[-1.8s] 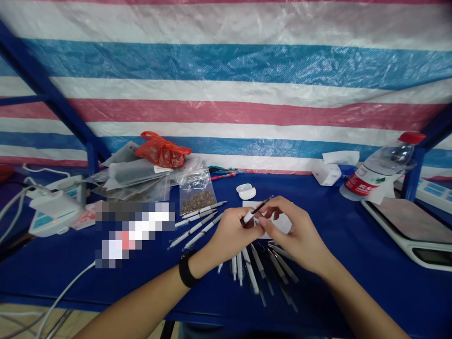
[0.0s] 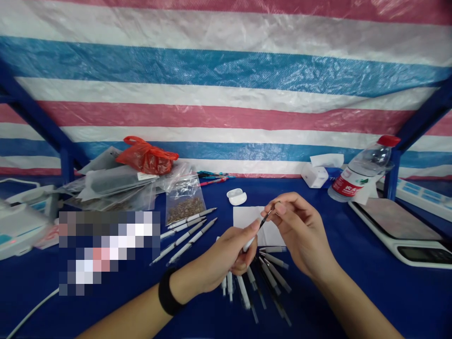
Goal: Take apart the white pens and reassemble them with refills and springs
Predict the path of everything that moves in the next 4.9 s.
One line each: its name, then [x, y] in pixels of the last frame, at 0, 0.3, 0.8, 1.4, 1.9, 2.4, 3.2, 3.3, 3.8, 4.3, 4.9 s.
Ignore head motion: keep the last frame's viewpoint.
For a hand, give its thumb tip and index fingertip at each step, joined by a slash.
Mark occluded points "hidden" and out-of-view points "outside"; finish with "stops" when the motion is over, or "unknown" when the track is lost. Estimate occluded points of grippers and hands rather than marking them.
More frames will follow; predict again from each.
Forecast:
white pen barrel: [250, 241] [250, 241] [248, 233] hidden hidden hidden [238, 243] [240, 244] stops
black ink refill: [263, 222] [261, 223] [258, 219] hidden hidden hidden [251, 222] [254, 222] [257, 226] hidden hidden
pen grip section with silver tip: [273, 250] [273, 250] [273, 250] [273, 250] [273, 250] [273, 250] [272, 192] [270, 195] [275, 205] [272, 206] [268, 210]
small metal spring: [272, 208] [270, 211] [264, 212] hidden hidden hidden hidden hidden hidden hidden hidden
left hand: [262, 217]/[245, 264] [261, 215]/[244, 262] [258, 214]/[242, 256] [256, 214]/[229, 260] [259, 216]/[222, 253] [237, 201]/[216, 243] [251, 216]/[227, 258] [255, 219]/[228, 260] [258, 222]/[230, 262] [258, 222]/[230, 263] [259, 223]/[229, 258]
right hand: [276, 205]/[276, 209] [275, 208]/[274, 210] [262, 213]/[261, 216] [256, 223]/[255, 224] [257, 228]/[252, 224] [278, 245]/[273, 246] [270, 192]/[270, 189] [269, 195]/[267, 192] [271, 205]/[272, 203] [266, 209]/[275, 205] [262, 213]/[269, 207]

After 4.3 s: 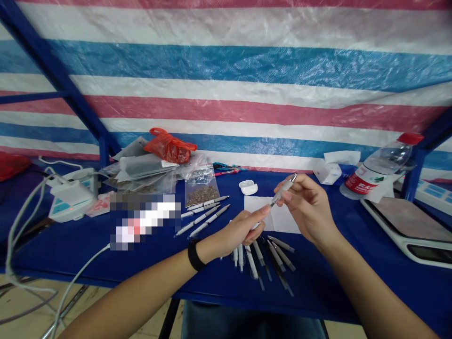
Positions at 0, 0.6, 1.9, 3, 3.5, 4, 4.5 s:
white pen barrel: [257, 224] [256, 223] [251, 211] [251, 208] [253, 205] [252, 203] [257, 204]
pen grip section with silver tip: [285, 189] [281, 193] [265, 205] [266, 200] [265, 199] [265, 201] [271, 204]
left hand: [270, 206]/[244, 238] [271, 206]/[243, 234] [253, 212]/[252, 219] [259, 207]/[255, 219] [257, 205]/[256, 210] [246, 204]/[256, 198] [251, 207]/[260, 201]
right hand: [279, 193]/[286, 191] [274, 197]/[281, 193] [261, 194]/[277, 218] [262, 193]/[271, 211] [264, 190]/[271, 212] [264, 186]/[276, 220] [264, 186]/[282, 214]

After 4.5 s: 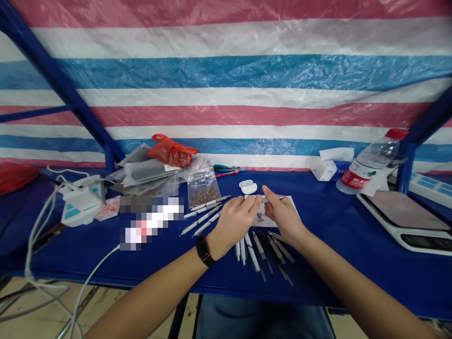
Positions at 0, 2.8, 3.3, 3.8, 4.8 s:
white pen barrel: [254, 201] [204, 211] [204, 211] [204, 211] hidden
pen grip section with silver tip: [267, 200] [218, 202] [218, 202] [218, 202] hidden
white pen barrel: [227, 243] [227, 243] [227, 243] [227, 243] [230, 201]
pen grip section with silver tip: [280, 238] [280, 238] [280, 238] [280, 238] [267, 231]
right hand: [261, 184]/[279, 210] [271, 187]/[279, 208] [274, 185]/[279, 205] [285, 234]/[279, 234] [265, 233]/[268, 231]

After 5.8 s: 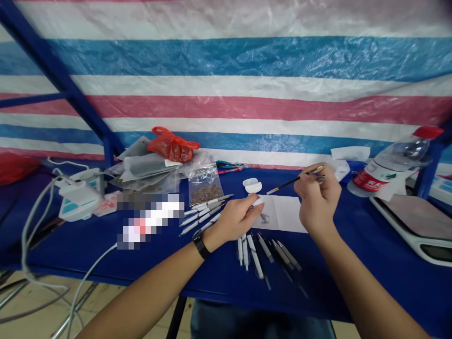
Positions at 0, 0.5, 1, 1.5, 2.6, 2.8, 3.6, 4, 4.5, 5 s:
white pen barrel: [255, 204] [246, 192] [247, 197] stops
black ink refill: [288, 184] [256, 183] [262, 190] [264, 192] [262, 190] [262, 188] [263, 190] stops
pen grip section with silver tip: [316, 172] [288, 183] [274, 205] [266, 208] [284, 191] [278, 198] [283, 197] [301, 183] [305, 184] [306, 185]
small metal spring: hidden hidden hidden hidden [276, 202] [268, 207] [268, 207] [277, 186] stops
left hand: [261, 204]/[252, 212] [252, 193]/[244, 203] [253, 198]/[245, 206] [255, 199]/[248, 206] [255, 198]/[245, 206] [254, 197]/[242, 205] [254, 198]/[242, 206] [256, 201]/[244, 208] stops
right hand: [301, 175]/[302, 183] [275, 180]/[270, 189] [264, 211]/[264, 212] [264, 215]/[264, 218] [272, 196]/[272, 199] [270, 205]/[275, 207] [265, 204]/[267, 205] [276, 181]/[278, 183] [274, 181]/[282, 183] [274, 180]/[281, 182]

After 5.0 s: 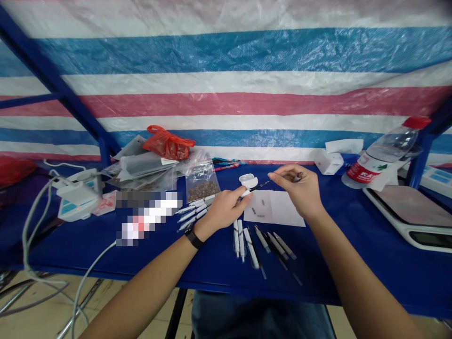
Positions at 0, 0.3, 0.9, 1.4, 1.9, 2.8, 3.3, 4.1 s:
pen grip section with silver tip: [297, 178] [288, 180] [285, 180] [280, 178] [280, 179] [264, 189] [260, 193] [260, 189]
small metal spring: [268, 181] [260, 184] [263, 183] [265, 185] [266, 185] hidden hidden hidden
right hand: [266, 174]/[274, 176] [258, 180]/[266, 183] [283, 162]/[281, 175] [282, 163]/[281, 176] [282, 165]/[280, 176] [253, 190]/[256, 185] [251, 185]/[267, 202] [256, 182]/[262, 196]

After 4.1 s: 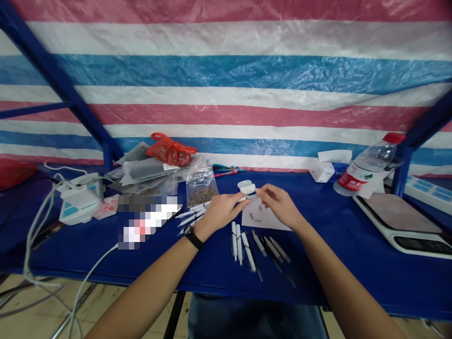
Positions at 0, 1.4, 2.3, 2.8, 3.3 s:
white pen barrel: [244, 199] [241, 198] [198, 212] [191, 222] [191, 222]
pen grip section with silver tip: [257, 195] [256, 194] [218, 201] [212, 209] [212, 209]
white pen barrel: [234, 240] [234, 240] [234, 240] [234, 240] [232, 228]
left hand: [247, 201]/[241, 206] [248, 200]/[241, 201] [209, 209]/[210, 206] [230, 233]/[225, 237] [229, 234]/[227, 235]
right hand: [253, 188]/[259, 201] [251, 194]/[260, 201] [261, 203]/[263, 206] [260, 209]/[259, 212] [274, 205]/[266, 210]

